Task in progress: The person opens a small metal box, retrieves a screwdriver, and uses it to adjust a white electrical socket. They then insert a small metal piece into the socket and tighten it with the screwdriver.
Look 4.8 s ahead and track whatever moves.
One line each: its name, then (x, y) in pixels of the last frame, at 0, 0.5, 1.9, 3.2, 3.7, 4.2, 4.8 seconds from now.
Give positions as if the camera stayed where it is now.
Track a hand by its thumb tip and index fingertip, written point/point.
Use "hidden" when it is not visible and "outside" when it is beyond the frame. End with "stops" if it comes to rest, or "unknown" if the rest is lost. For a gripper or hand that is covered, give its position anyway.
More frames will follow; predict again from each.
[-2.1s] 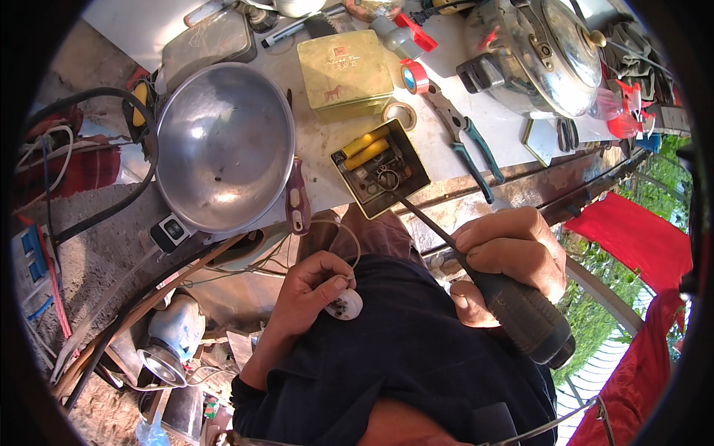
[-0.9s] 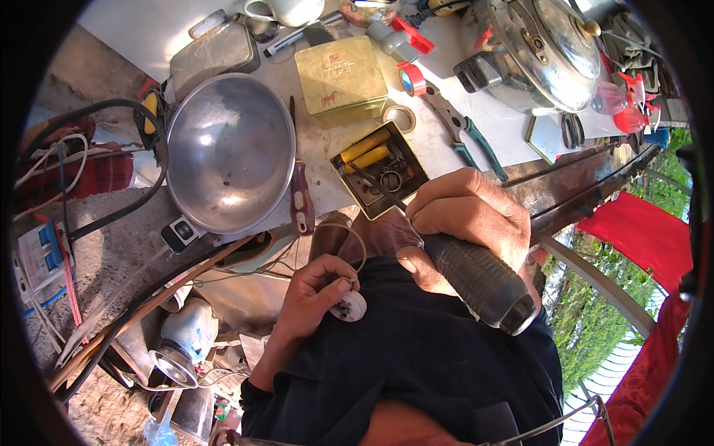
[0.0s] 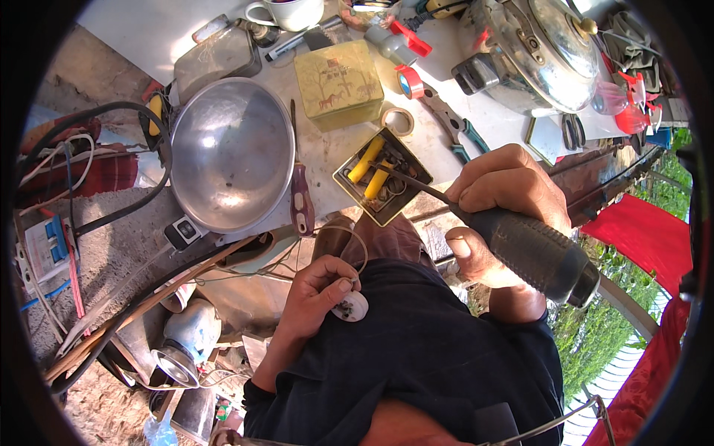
long screwdriver with dark grey handle: (486, 224) (489, 209) (437, 141) stops
round white socket with wire: (350, 307) (351, 305) (355, 310) (376, 310) (374, 309) (369, 309) (362, 311)
pair of yellow cylinders: (371, 169) (382, 182) (370, 181) (452, 93) (451, 62) stops
left hand: (348, 283)/(352, 277) (349, 281)/(353, 276) (352, 289)/(355, 284) (368, 287)/(369, 282) (367, 286)/(371, 280) (365, 284)/(368, 279) (356, 287)/(360, 281)
right hand: (430, 250)/(469, 198) (427, 231)/(459, 187) (403, 200)/(388, 184) (469, 98)/(463, 84) (484, 128)/(472, 105) (406, 186)/(403, 181) (420, 150)/(412, 137)

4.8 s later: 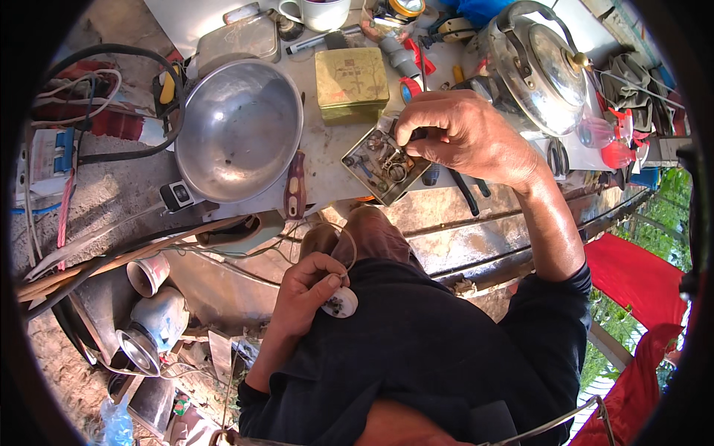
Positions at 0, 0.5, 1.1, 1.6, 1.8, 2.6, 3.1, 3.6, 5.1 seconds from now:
round white socket with wire: (340, 302) (349, 303) (352, 307) (359, 308) (357, 307) (354, 305) (356, 302) (360, 296) (361, 296)
small square metal switch part: (398, 130) (444, 116) (431, 127) (389, 232) (371, 246) (365, 256) (476, 140) hidden (457, 124)
small blue component: hidden (441, 135) (429, 150) (385, 252) (367, 261) (370, 266) hidden hidden (365, 286)
left hand: (337, 278)/(341, 273) (347, 278)/(351, 272) (348, 283)/(352, 277) (357, 281)/(360, 272) (356, 276)/(363, 269) (360, 277)/(363, 270) (351, 284)/(359, 270) (345, 272)/(359, 262) (352, 274)/(362, 256)
right hand: (415, 150)/(410, 138) (454, 132)/(453, 126) (435, 154)/(444, 145) (389, 261)/(408, 247) (374, 268)/(388, 256) (378, 275)/(384, 268) (472, 145)/(473, 128) (478, 142)/(475, 116) (375, 289)/(362, 286)

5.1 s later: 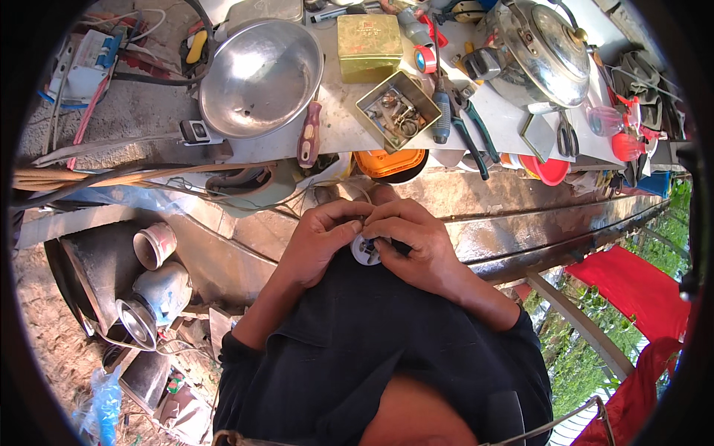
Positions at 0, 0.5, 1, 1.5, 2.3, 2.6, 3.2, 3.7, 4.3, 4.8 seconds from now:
round white socket with wire: (366, 250) (366, 246) (362, 236) (361, 232) (351, 238) (347, 241) (343, 244) (349, 243) (356, 240) (354, 239)
small blue component: (370, 236) (442, 176) (487, 118) stops
small round metal cap: hidden hidden hidden hidden hidden (437, 92) (492, 112) stops
left hand: (358, 224)/(370, 209) (356, 225)/(365, 214) (353, 215)/(358, 208) (350, 210)/(357, 204) (343, 215)/(350, 209) (341, 216)/(349, 210) (333, 219)/(341, 213) (339, 216)/(346, 211) (346, 215)/(353, 208) (348, 213)/(355, 208)
right hand: (380, 241)/(368, 232) (447, 182)/(441, 165) (491, 122)/(489, 114) (484, 127)/(477, 108) (380, 163)/(400, 136) (430, 164)/(455, 107) (509, 135)/(504, 119) (508, 135)/(508, 118) (472, 141)/(465, 119) (417, 131)/(407, 114)

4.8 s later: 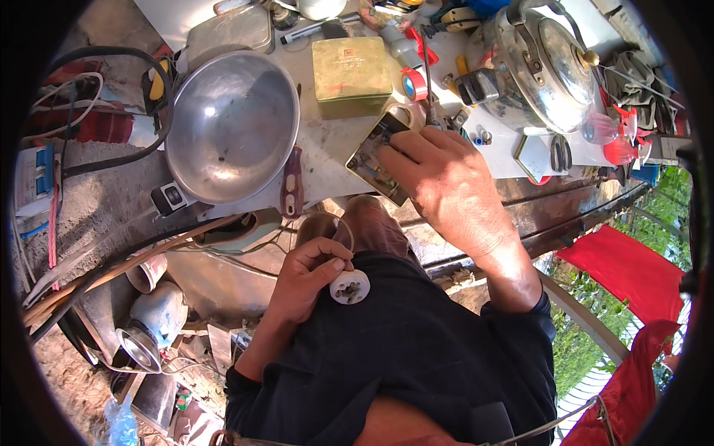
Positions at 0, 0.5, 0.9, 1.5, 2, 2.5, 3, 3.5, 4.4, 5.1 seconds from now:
long screwdriver with dark grey handle: (431, 116) (431, 116) (431, 116) (431, 116) (431, 116) (431, 116) (431, 116) (431, 116) (431, 116) (445, 133)
round white socket with wire: (349, 287) (339, 291) (337, 292) (344, 313) (347, 310) (347, 303) (350, 305) (350, 304) (354, 312) (359, 310)
small metal terminal with short yellow lead: hidden hidden hidden (356, 260) (358, 254) (356, 257) (359, 259) (363, 260) (374, 274) (364, 259)
left hand: (340, 261)/(347, 254) (330, 267)/(338, 259) (328, 267)/(334, 258) (349, 278)/(357, 265) (351, 274)/(362, 259) (347, 261)/(358, 257) (351, 267)/(362, 261) (352, 269)/(361, 263) (357, 286)/(361, 277) (356, 272)/(368, 266)
right hand: (409, 178)/(398, 160) (399, 166)/(398, 161) (414, 193)/(413, 192) (364, 252)/(361, 255) (368, 243)/(367, 247) (367, 258)/(358, 249) (368, 256)/(359, 253) (373, 261)/(361, 257) (387, 277)/(386, 269) (448, 164)/(451, 123)

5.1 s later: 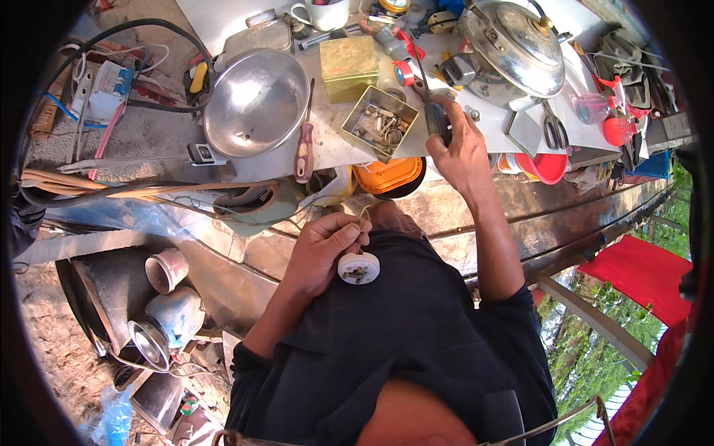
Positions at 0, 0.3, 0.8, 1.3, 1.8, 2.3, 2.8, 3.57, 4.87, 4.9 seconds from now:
long screwdriver with dark grey handle: (433, 109) (505, 152) (458, 270) (451, 270) (446, 270) (448, 273) (450, 278) (449, 279) (449, 267) (449, 265)
round white socket with wire: (358, 268) (357, 259) (338, 247) stops
small metal terminal with short yellow lead: (364, 216) (360, 203) (340, 189) (344, 187) (343, 189) (344, 189) (344, 191) (341, 193) (336, 191) (336, 190)
left hand: (355, 227)/(368, 225) (354, 218)/(365, 213) (337, 205)/(343, 197) (337, 206)/(341, 194) (339, 206)/(340, 200) (339, 206)/(340, 202) (339, 206)/(341, 202) (336, 211)/(341, 202) (331, 209)/(331, 206) (331, 208)/(332, 205)
right hand: (439, 136)/(437, 100) (529, 183)/(516, 158) (467, 300)/(454, 261) (462, 291)/(447, 259) (462, 290)/(447, 259) (461, 293)/(447, 260) (462, 295)/(447, 263) (468, 289)/(444, 266) (462, 291)/(445, 250) (461, 289)/(444, 248)

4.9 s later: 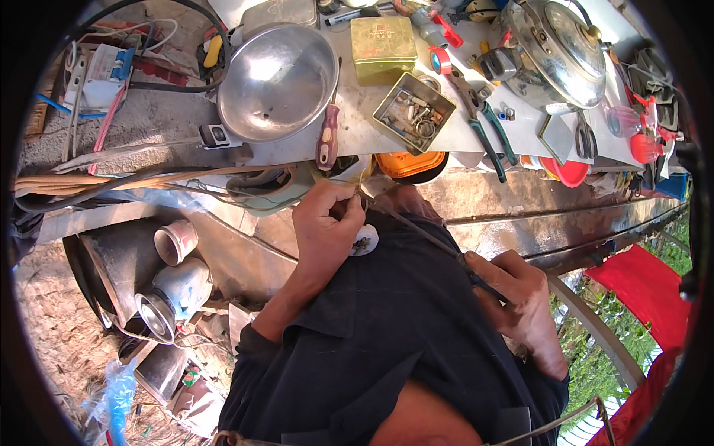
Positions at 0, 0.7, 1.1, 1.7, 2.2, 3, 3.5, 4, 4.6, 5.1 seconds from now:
long screwdriver with dark grey handle: (473, 273) (513, 235) (527, 216) (529, 191) (533, 176) (529, 175) (537, 169) (532, 166) (533, 158) (565, 169)
round white socket with wire: (364, 240) (368, 203) (370, 188) (375, 176) (380, 167) (383, 160) (386, 160) (385, 164) (380, 163) (385, 174)
small metal terminal with short yellow lead: (360, 181) (364, 144) (366, 124) (369, 113) (378, 106) (380, 104) (384, 103) (393, 111) (392, 107) hidden
left hand: (354, 199)/(355, 196) (364, 162)/(365, 153) (366, 145)/(366, 138) (369, 137)/(367, 127) (374, 128)/(372, 119) (377, 122)/(378, 111) (384, 119)/(384, 107) (390, 118)/(390, 108) (389, 116)/(387, 109) (391, 117)/(389, 115)
right hand: (479, 295)/(469, 255) (518, 288)/(563, 234) (533, 255)/(564, 218) (538, 235)/(568, 194) (552, 203)/(566, 154) (540, 201)/(557, 168) (551, 199)/(562, 191) (545, 193)/(556, 185) (546, 186)/(557, 177) (577, 193)/(587, 182)

